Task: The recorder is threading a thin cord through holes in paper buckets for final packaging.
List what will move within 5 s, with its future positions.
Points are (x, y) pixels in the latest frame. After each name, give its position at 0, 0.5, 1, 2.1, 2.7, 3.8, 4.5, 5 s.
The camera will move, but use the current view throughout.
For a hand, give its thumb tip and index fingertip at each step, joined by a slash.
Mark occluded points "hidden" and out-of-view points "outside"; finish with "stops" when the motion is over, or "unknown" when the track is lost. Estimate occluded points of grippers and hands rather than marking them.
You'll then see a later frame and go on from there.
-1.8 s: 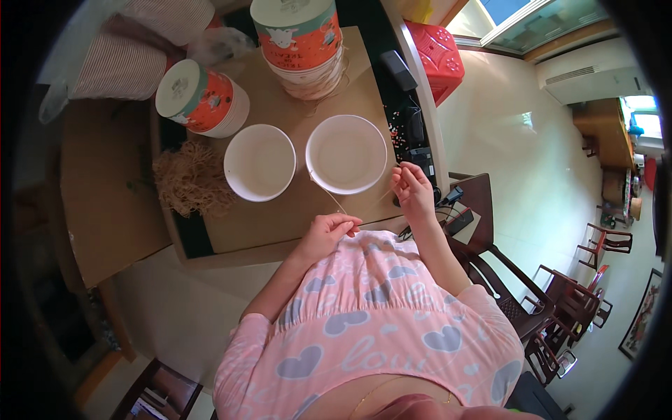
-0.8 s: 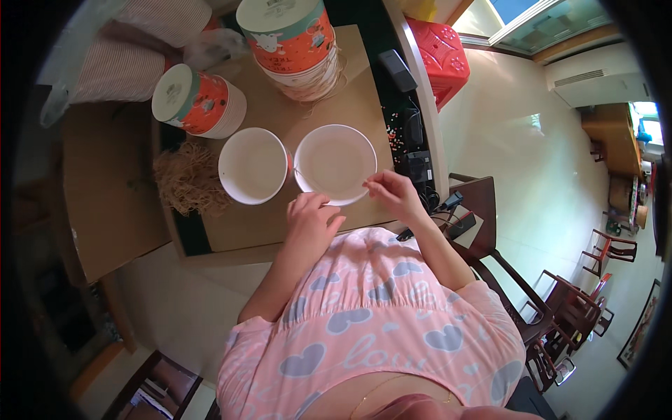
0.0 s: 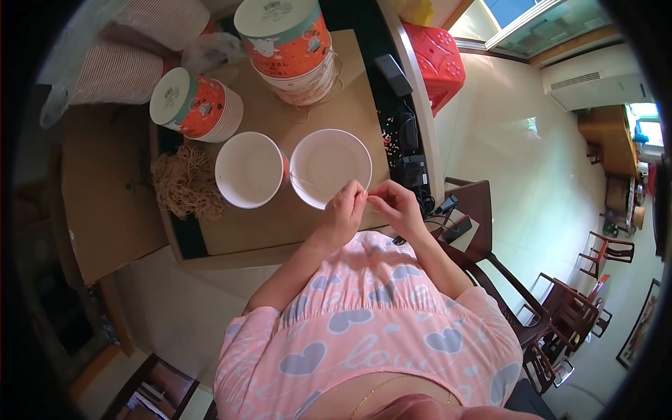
orange paper bucket: (331, 168) (331, 168) (331, 167) (320, 159) (325, 163) (336, 170) (338, 182) (336, 185)
thin tan cord: (322, 191) (315, 188) (314, 186) (295, 180) (300, 180) (354, 174) (323, 202) (366, 185)
left hand: (363, 194)/(359, 198) (361, 177)/(360, 172) (364, 181)/(363, 172) (340, 179)/(339, 166) (347, 178)/(351, 168) (354, 172)/(355, 172) (377, 199)/(378, 198) (370, 195)/(371, 194)
right hand: (370, 200)/(372, 198) (380, 173)/(382, 173) (376, 175)/(377, 174) (350, 169)/(352, 169) (356, 176)/(360, 174) (362, 170)/(364, 166) (372, 163)/(373, 162) (369, 179)/(369, 175)

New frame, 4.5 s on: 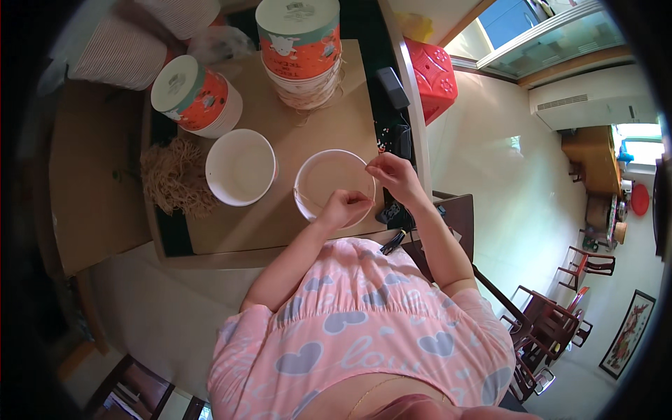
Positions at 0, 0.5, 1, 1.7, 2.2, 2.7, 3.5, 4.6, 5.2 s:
thin tan cord: (317, 206) (360, 191) (357, 192) (359, 197) (355, 193) (355, 193) (356, 189) (345, 198) (347, 203)
left hand: (370, 206)/(370, 205) (364, 201)/(365, 201) (357, 198)/(356, 197) (359, 198)/(359, 200) (349, 190)/(354, 192) (353, 196)/(355, 194) (354, 192)/(356, 187) (340, 199)/(342, 198) (341, 203)/(341, 202)
right hand: (369, 170)/(370, 169) (366, 185)/(365, 182) (367, 183)/(371, 182) (366, 197)/(367, 194) (363, 198)/(361, 191) (362, 195)/(360, 190) (363, 191)/(363, 188) (354, 201)/(354, 195) (354, 207)/(349, 190)

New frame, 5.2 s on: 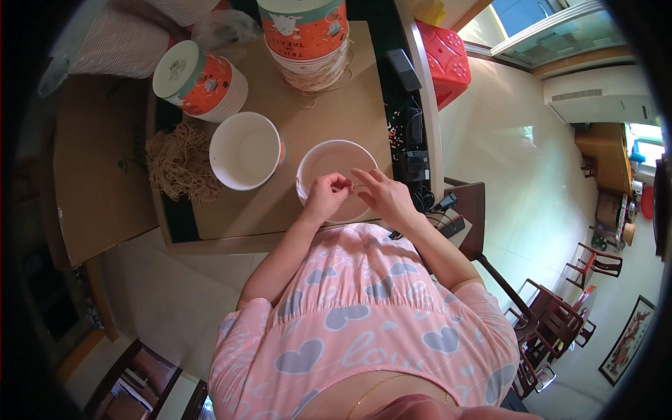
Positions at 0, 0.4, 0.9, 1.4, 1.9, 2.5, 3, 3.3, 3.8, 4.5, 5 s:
left hand: (349, 187)/(350, 186) (346, 189)/(346, 188) (345, 188)/(346, 187) (346, 187)/(344, 183) (348, 186)/(349, 186) (350, 189)/(348, 182) (350, 188)/(351, 183) (338, 184)/(337, 180) (348, 185)/(346, 181) stops
right hand: (363, 192)/(357, 174) (360, 189)/(364, 185) (357, 189)/(358, 185) (358, 189)/(362, 187) (359, 189)/(359, 187) (360, 189)/(362, 186) stops

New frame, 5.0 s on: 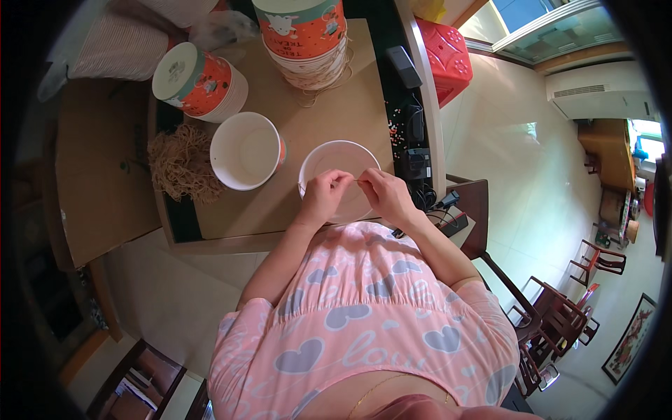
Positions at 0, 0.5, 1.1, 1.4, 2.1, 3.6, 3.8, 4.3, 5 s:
orange paper bucket: (339, 180) (336, 179) (327, 182) (320, 185) (347, 204) outside outside outside outside
thin tan cord: (356, 180) (356, 187) (362, 199) (359, 201) hidden hidden hidden hidden hidden
left hand: (350, 181)/(349, 178) (352, 191)/(351, 187) (353, 212)/(354, 213) (354, 208)/(356, 204) (315, 177)/(318, 180) outside outside outside outside
right hand: (363, 185)/(365, 182) (363, 190)/(362, 185) (372, 190)/(375, 186) (363, 189)/(362, 180) (373, 175)/(373, 183) outside outside unknown

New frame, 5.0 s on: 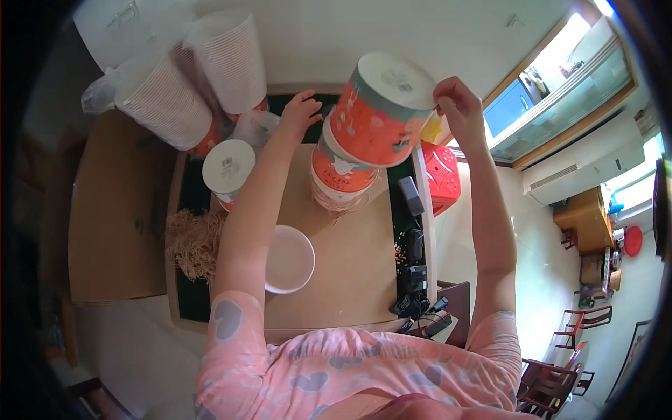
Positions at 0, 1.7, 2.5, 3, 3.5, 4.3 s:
orange paper bucket: (382, 109) (349, 157) stops
thin tan cord: hidden (262, 272) (278, 313) (328, 315) (346, 311) (363, 288)
left hand: (315, 101)/(314, 92) (256, 281)/(257, 280) (330, 336)/(330, 332) (336, 320)/(336, 316) (344, 307)/(343, 310) (360, 280)/(360, 293)

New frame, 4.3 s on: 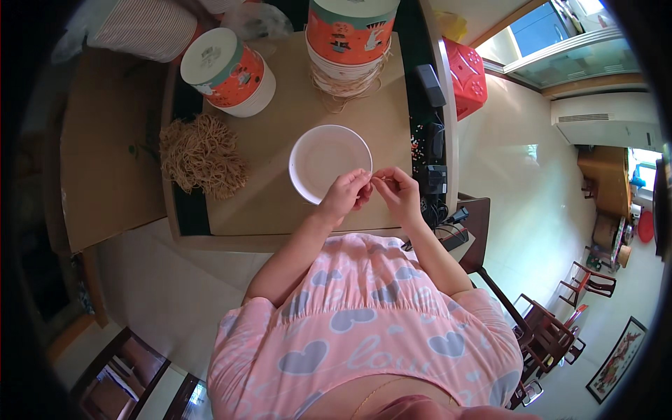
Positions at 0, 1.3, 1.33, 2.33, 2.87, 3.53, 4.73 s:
thin tan cord: (372, 183) (372, 191) (372, 191) (345, 209) (344, 208) (350, 201) (354, 173)
left hand: (367, 172)/(367, 189) (363, 173)/(362, 166) (363, 172)/(363, 166) (360, 169)/(359, 169) (368, 177)/(371, 177) (368, 178)/(369, 179) (360, 183)/(360, 176)
right hand: (374, 180)/(374, 177) (374, 169)/(374, 169) (373, 169)/(374, 169) (367, 170)/(368, 166) stops

